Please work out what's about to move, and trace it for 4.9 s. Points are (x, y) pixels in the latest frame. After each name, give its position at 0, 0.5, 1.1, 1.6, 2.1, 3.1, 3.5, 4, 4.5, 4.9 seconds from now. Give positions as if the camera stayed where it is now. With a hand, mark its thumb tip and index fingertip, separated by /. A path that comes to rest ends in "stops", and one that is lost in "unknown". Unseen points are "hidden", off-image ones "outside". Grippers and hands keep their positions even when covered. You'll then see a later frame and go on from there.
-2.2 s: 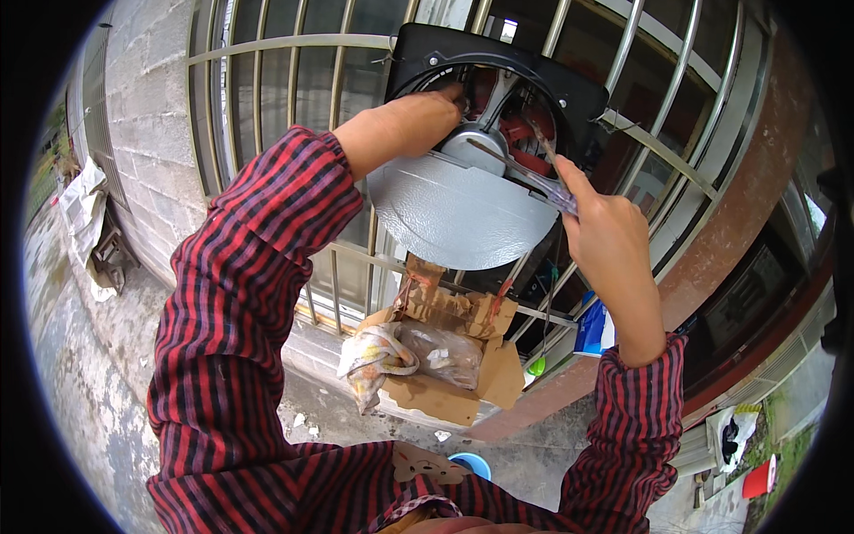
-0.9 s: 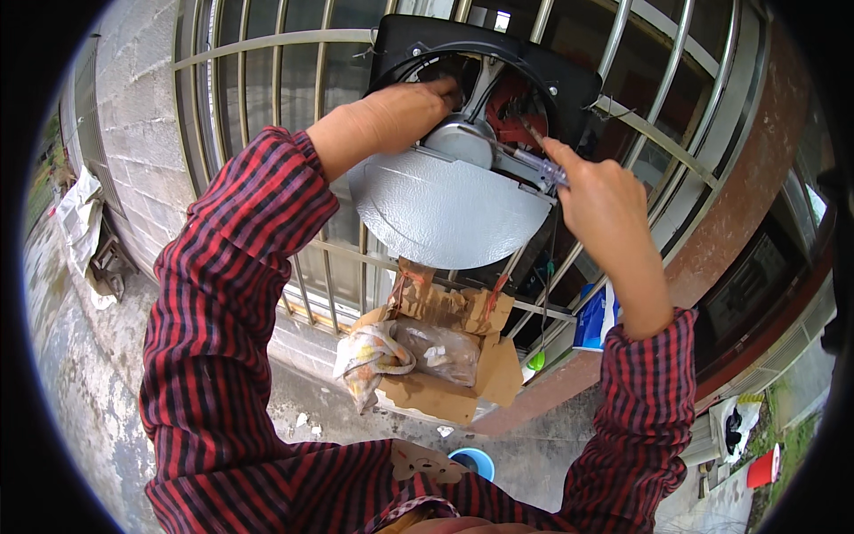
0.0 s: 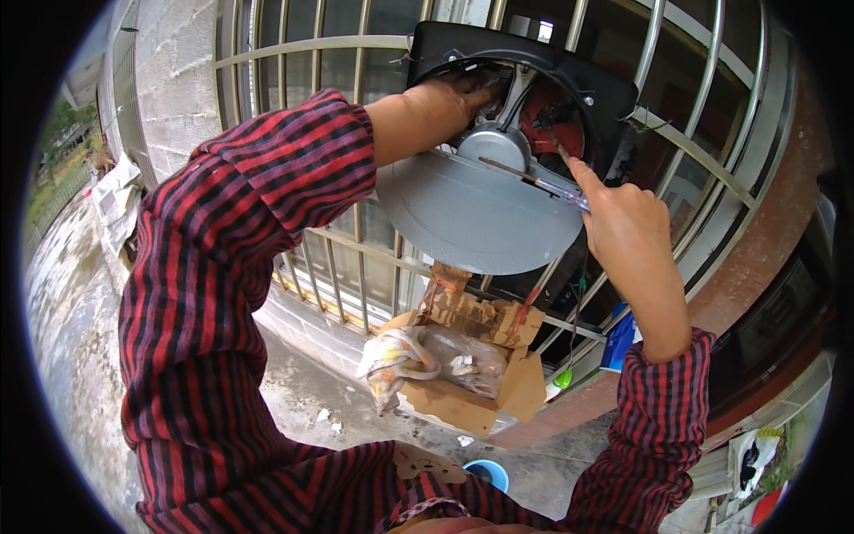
crumpled grease-stained wipe: (494, 83) (486, 102) (494, 85) (495, 101) (493, 101) (481, 99) (497, 97) (513, 79) (505, 86) (498, 92)
left hand: (451, 111)/(492, 95) (451, 111)/(471, 96) (446, 117)/(464, 107) (459, 109)/(474, 94) (471, 108)/(495, 80) (437, 121)/(448, 112) (452, 116)/(464, 110) (486, 105)/(484, 103) (489, 99)/(493, 100) (477, 115)/(483, 116)

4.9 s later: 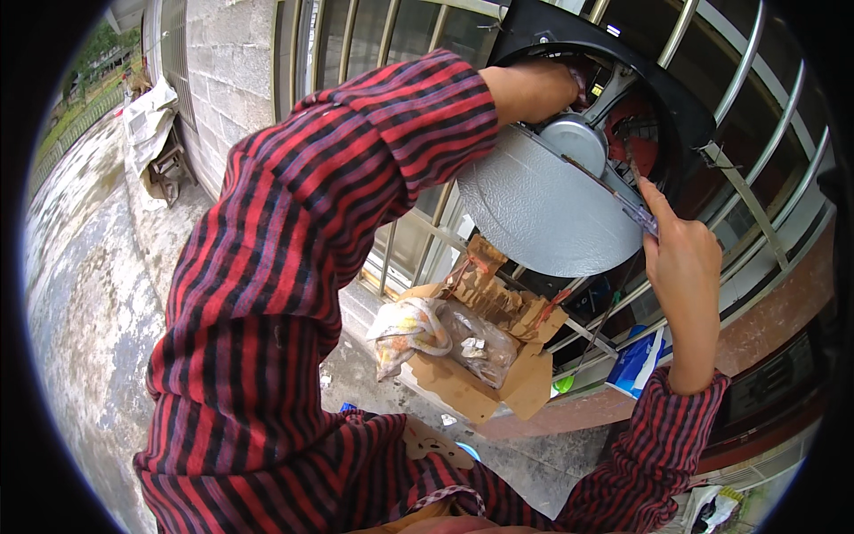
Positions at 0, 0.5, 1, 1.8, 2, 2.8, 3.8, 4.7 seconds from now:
clear-handled screwdriver and thin stick: (626, 206) (623, 201) (631, 199) hidden hidden hidden hidden (618, 187)
crumpled grease-stained wipe: (582, 85) (504, 118) (357, 176) hidden hidden hidden hidden hidden
white wipe: hidden hidden hidden hidden hidden hidden (669, 344) (605, 367)
gray semicircular fan flap: (544, 208) (543, 208) (549, 196) hidden hidden (527, 232) (512, 186) (538, 197)
left hand: (556, 102)/(561, 105) (480, 92)/(487, 81) (338, 169)/(353, 153) (257, 345)/(265, 336) (268, 357)/(264, 356) (561, 385)/(575, 377) (622, 307)/(628, 301) (590, 382)/(599, 375)

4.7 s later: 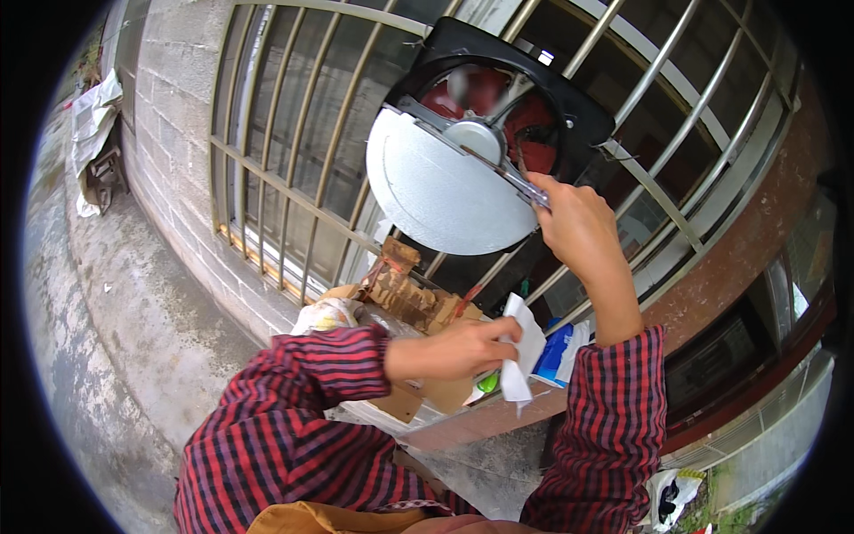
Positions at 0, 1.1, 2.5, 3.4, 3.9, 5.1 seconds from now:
white wipe: (519, 347) (473, 117) (474, 119) (467, 121) (474, 102) (481, 98)
left hand: (507, 362)/(514, 355) (472, 163)/(489, 96) (493, 161)/(468, 110) (477, 104)/(494, 98) (454, 110)/(473, 95) (439, 110)/(467, 98)

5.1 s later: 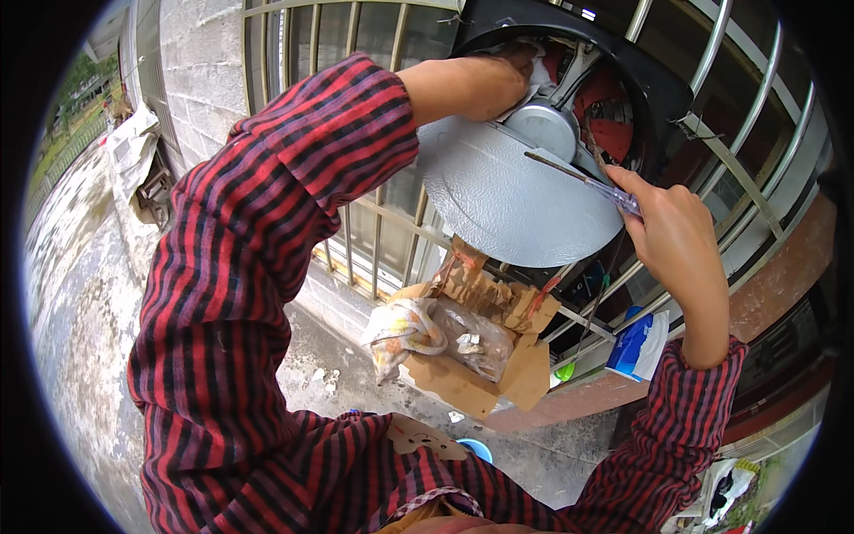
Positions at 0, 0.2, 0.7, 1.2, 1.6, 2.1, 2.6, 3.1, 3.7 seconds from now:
white wipe: (538, 72) (537, 77) (533, 78) (533, 83) (551, 65) (545, 79) (535, 86) (510, 51) hidden
left hand: (494, 91)/(523, 73) (497, 94)/(522, 78) (515, 101)/(524, 95) (510, 98)/(538, 88) (506, 90)/(538, 85) (499, 82)/(505, 77) (481, 94)/(482, 89) (484, 87)/(537, 56) (501, 87)/(542, 58)

